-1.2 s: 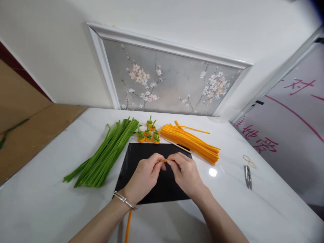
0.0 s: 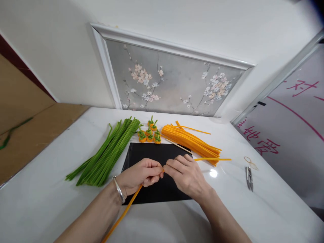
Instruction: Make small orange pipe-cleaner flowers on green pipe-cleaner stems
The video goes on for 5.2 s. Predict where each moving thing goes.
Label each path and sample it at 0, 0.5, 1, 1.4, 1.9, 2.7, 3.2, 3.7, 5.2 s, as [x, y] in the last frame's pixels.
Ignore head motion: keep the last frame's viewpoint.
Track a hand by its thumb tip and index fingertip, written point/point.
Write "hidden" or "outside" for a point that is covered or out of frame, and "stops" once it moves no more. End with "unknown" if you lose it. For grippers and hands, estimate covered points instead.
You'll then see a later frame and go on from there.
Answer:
long orange pipe-cleaner strand: [164, 170] [170, 167] [166, 166] [168, 162] [169, 163] [167, 166] [169, 168] [168, 170] [166, 169]
left hand: [165, 171]/[161, 178] [166, 166]/[166, 176] [167, 164]/[161, 172] [167, 161]/[165, 173] [164, 163]/[165, 174] [166, 165]/[165, 176] [164, 170]/[167, 174] [170, 168]/[167, 176] [168, 169]/[163, 175]
right hand: [170, 169]/[164, 170] [175, 165]/[170, 169] [172, 167]/[164, 164] [175, 162]/[168, 167] [175, 161]/[168, 162] [173, 165]/[167, 171] [177, 169]/[174, 174] [178, 164]/[169, 167] [173, 167]/[169, 168]

